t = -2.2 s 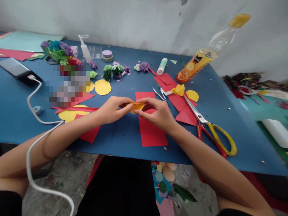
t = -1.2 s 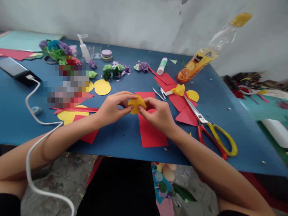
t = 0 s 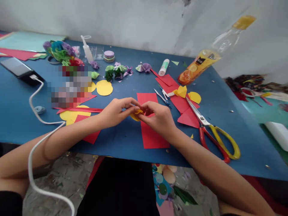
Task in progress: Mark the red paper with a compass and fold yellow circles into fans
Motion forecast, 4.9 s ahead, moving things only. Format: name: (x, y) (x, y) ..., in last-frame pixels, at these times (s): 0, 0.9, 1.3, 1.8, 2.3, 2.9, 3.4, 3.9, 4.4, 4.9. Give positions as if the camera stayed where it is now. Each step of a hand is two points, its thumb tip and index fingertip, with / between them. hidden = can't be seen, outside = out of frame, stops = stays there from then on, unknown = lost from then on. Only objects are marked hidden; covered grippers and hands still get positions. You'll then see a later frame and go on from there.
yellow paper circle: (137, 114) (136, 118) (135, 105) (136, 108) (135, 111) (138, 111) (138, 109) (140, 106) (138, 104) (138, 117)
left hand: (139, 108)/(140, 108) (136, 112)/(138, 114) (137, 105)/(137, 107) (136, 106)/(140, 108) (139, 107)/(139, 107) (138, 109)/(138, 110) (137, 107)/(139, 109) (140, 111)/(142, 107) (137, 109)/(140, 107) (136, 113)/(138, 108)
right hand: (137, 112)/(140, 111) (135, 111)/(134, 113) (137, 107)/(134, 107) (138, 108)/(136, 108) (139, 109)/(136, 110) (140, 108)/(138, 110) (143, 107)/(138, 107) (141, 103)/(140, 104) (139, 108)/(138, 107) (140, 115)/(136, 111)

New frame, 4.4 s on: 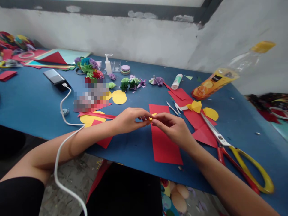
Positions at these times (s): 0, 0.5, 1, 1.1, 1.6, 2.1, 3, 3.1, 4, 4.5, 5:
yellow paper circle: (153, 118) (151, 129) (146, 135) (146, 136) (146, 136) (145, 136) hidden hidden (212, 111) stops
yellow paper circle: (119, 97) (119, 97) (119, 97) (119, 97) (119, 97) (119, 97) (135, 99) (140, 103) (151, 119) (150, 122) (151, 121)
left hand: (151, 122)/(153, 120) (149, 124)/(151, 120) (144, 131)/(143, 133) (144, 131)/(144, 132) (144, 130)/(145, 132) (145, 127)/(143, 121) (137, 102)/(137, 99) (144, 106)/(143, 102) (153, 121)/(152, 117) (152, 127)/(150, 128) (145, 124)/(152, 127)
right hand: (152, 121)/(151, 119) (152, 127)/(149, 123) (150, 132)/(146, 129) (150, 131)/(146, 130) (149, 133)/(148, 133) (149, 135)/(150, 135) (205, 94)/(204, 99) (177, 99)/(179, 101) (156, 118)/(154, 118) (154, 120)/(152, 120) (153, 120)/(155, 121)

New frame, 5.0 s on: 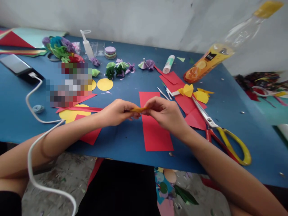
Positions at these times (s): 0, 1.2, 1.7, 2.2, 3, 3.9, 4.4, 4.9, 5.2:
yellow paper circle: (140, 110) (147, 122) (141, 105) (143, 111) (142, 105) (141, 106) (140, 110) stops
left hand: (134, 113)/(142, 116) (143, 121)/(144, 117) (138, 107)/(137, 108) (136, 106)/(143, 105) (140, 108)/(141, 105) (138, 111)/(140, 106) (140, 110)/(140, 112) (137, 105)/(144, 107) (139, 117)/(142, 104)
right hand: (143, 109)/(144, 109) (143, 111)/(138, 112) (144, 106)/(139, 104) (147, 105)/(141, 104) (144, 107)/(144, 98) (143, 111)/(143, 100) (139, 113)/(139, 108) (147, 104)/(141, 102) (147, 104)/(141, 102)

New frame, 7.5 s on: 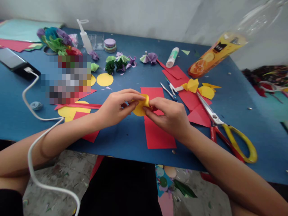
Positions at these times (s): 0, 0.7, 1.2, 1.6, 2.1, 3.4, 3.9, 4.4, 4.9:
yellow paper circle: (141, 105) (142, 115) (141, 111) (139, 107) (141, 108) (147, 111) (145, 110) (140, 107) (140, 106)
left hand: (137, 102)/(146, 101) (141, 108)/(148, 99) (141, 107)/(146, 101) (142, 98)/(146, 100) (146, 106)/(146, 109) (144, 108)/(148, 111) (144, 105)/(146, 106) (140, 104)/(139, 105) (138, 100)/(143, 96)
right hand: (147, 107)/(144, 109) (143, 108)/(146, 101) (147, 104)/(149, 94) (143, 106)/(137, 106) (142, 108)/(140, 110) (146, 111)/(143, 114) (145, 105)/(141, 104) (142, 107)/(137, 104) (142, 105)/(139, 103)

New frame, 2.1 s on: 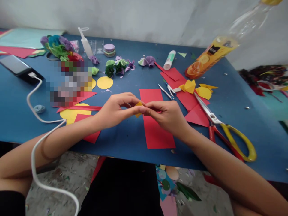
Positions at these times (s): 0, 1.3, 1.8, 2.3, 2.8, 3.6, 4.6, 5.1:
yellow paper circle: (139, 109) (144, 111) (143, 110) (138, 108) (138, 107) (140, 106) (170, 78) (205, 82)
left hand: (144, 107)/(144, 110) (142, 109)/(146, 112) (142, 106)/(144, 107) (139, 105)/(138, 106) (137, 101)/(141, 98) (140, 108)/(141, 110) (128, 93)/(125, 85) (112, 86)/(104, 77)
right hand: (140, 109)/(138, 111) (145, 112)/(142, 115) (144, 106)/(139, 106) (141, 108)/(135, 106) (140, 106)/(138, 104) (143, 108)/(142, 108) (179, 83)/(172, 81) (204, 74)/(203, 84)

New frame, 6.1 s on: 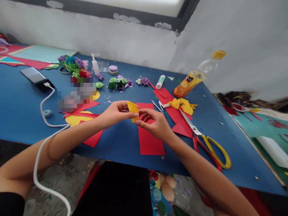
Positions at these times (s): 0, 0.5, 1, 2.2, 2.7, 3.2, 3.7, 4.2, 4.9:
yellow paper circle: (133, 110) (135, 113) (136, 115) (135, 117) (141, 110) (139, 110) (142, 122) (141, 134) (139, 113)
left hand: (139, 115)/(138, 111) (139, 116)/(138, 113) (139, 117)/(137, 115) (132, 120)/(134, 124) (131, 116)/(134, 118) (137, 115)/(136, 116) (135, 120)/(139, 117) (137, 138)/(135, 136) (139, 116)/(135, 115)
right hand: (133, 121)/(135, 113) (140, 113)/(140, 114) (141, 113)/(140, 115) (138, 117)/(135, 118) (147, 108)/(146, 104) (142, 111)/(142, 107) (137, 116)/(136, 111) (137, 115)/(134, 114) (141, 112)/(139, 113)

